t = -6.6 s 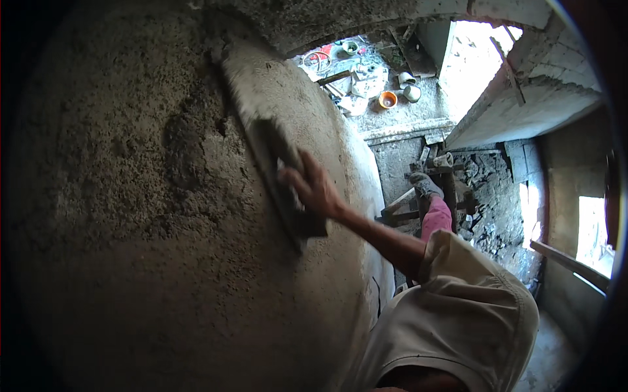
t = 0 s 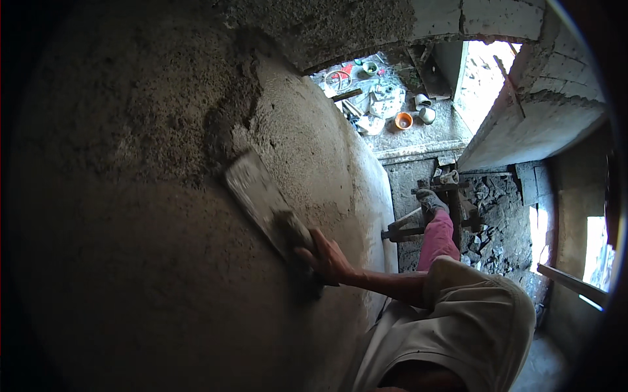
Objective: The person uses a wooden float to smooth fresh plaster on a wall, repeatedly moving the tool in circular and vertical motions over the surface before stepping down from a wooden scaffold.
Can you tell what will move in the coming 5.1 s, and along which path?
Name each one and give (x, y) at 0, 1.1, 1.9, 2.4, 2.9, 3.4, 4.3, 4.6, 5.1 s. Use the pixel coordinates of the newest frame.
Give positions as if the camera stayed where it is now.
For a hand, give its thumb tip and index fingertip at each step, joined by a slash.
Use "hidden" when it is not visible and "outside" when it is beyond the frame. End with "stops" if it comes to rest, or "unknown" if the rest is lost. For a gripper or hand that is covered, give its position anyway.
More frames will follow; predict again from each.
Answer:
rectangular wooden float: (275, 218) (439, 156) (388, 248) (388, 320) (390, 374) outside outside outside outside
left hand: outside (447, 319)/(437, 325) (487, 343)/(493, 345) (506, 317)/(515, 312) (493, 390)/(504, 385) (503, 366)/(516, 355) outside outside outside
right hand: (299, 251)/(308, 234) (434, 170)/(440, 165) (391, 262)/(387, 243) (391, 341)/(382, 331) outside/(382, 386) outside outside outside outside

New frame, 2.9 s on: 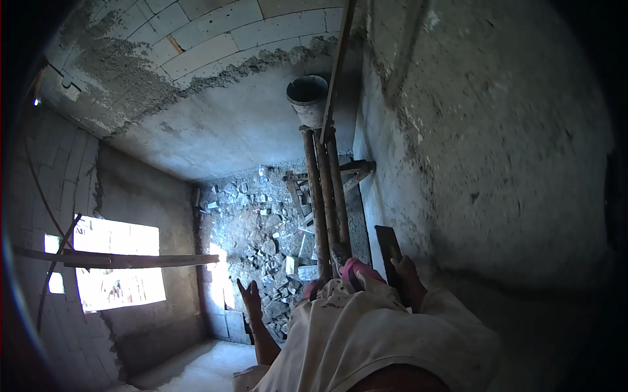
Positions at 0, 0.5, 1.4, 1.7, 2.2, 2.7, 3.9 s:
rectangular wooden float: (392, 261) (380, 208) (328, 106) (313, 88) (311, 87) (311, 87) hidden
left hand: (254, 283)/(239, 279) (255, 297)/(244, 304) (289, 217)/(276, 231) (290, 182)/(278, 201) (290, 180)/(279, 196) (284, 163)/(275, 180) (340, 127)/(345, 134)
right hand: (391, 259)/(403, 259) (376, 201)/(387, 193) (325, 96)/(321, 91) (312, 77)/(309, 76) (336, 119)/(334, 119) (314, 102)/(314, 101) (294, 105)/(292, 109)

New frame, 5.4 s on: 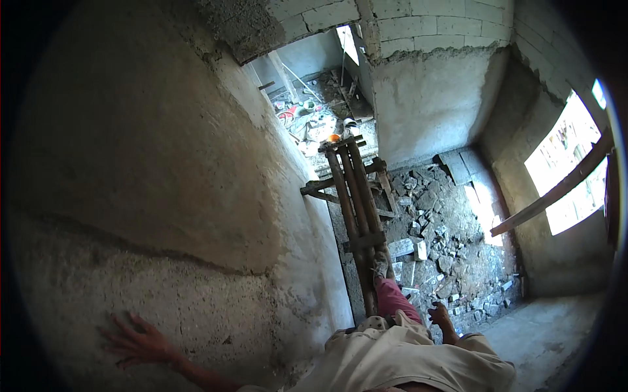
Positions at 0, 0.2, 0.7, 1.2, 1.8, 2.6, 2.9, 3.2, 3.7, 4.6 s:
left hand: (129, 319)/(109, 320) (130, 316)/(103, 323) (129, 317)/(104, 325) (174, 148)/(152, 139) (216, 100)/(206, 92) (287, 136)/(305, 140) (301, 133)/(302, 137) (301, 209)/(287, 216) (318, 150)/(315, 158) (307, 156)/(310, 159)
right hand: (427, 311)/(431, 303) (417, 285)/(422, 277) (405, 227)/(408, 222) (409, 230)/(414, 226) (398, 189)/(404, 189) (392, 165)/(396, 165) (383, 152)/(387, 152) (396, 159)/(399, 159) (370, 141)/(376, 143) (380, 155)/(386, 156)

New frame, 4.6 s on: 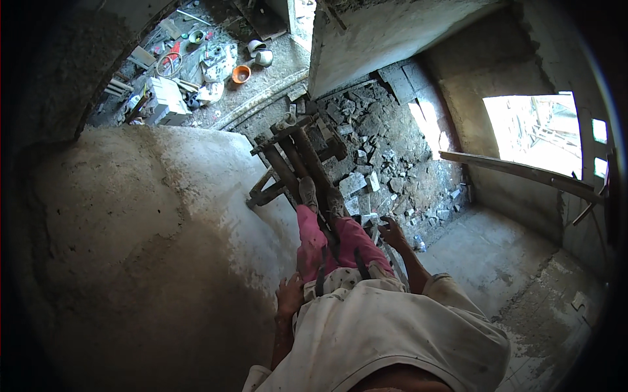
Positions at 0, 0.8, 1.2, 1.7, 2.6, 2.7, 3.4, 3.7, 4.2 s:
left hand: (303, 289)/(304, 281) (253, 252)/(247, 249) (260, 236)/(254, 232) (256, 241)/(248, 237) (256, 238)/(246, 234) (257, 238)/(247, 233) stops
right hand: (379, 227)/(382, 217) (365, 200)/(368, 190) (362, 211)/(364, 201) (362, 201)/(364, 191) stops

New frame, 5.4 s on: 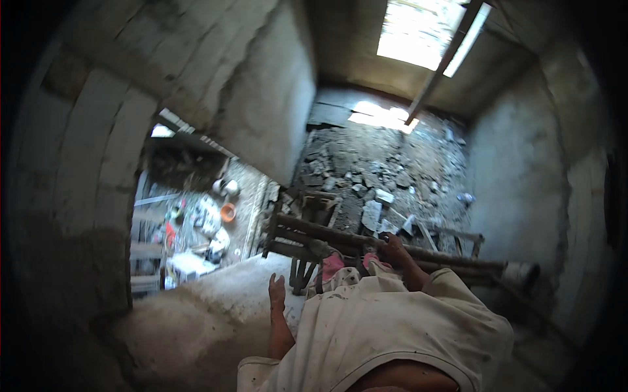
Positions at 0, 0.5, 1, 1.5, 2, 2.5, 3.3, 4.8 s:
rectangular wooden float: hidden hidden hidden hidden (532, 293) (532, 293) (531, 293) (593, 244)
left hand: (283, 276)/(275, 273) (323, 255)/(316, 245) (351, 219)/(345, 209) (423, 233)/(419, 222) (476, 234)/(474, 223) (513, 241)/(509, 230) (508, 286)/(502, 280) (502, 276)/(496, 267)
right hand: (381, 243)/(384, 235) (432, 277)/(438, 273) (389, 324)/(395, 324) (435, 316)/(438, 316) (480, 330)/(481, 332) (498, 323)/(498, 325) (527, 295)/(532, 293) (583, 265)/(583, 259)

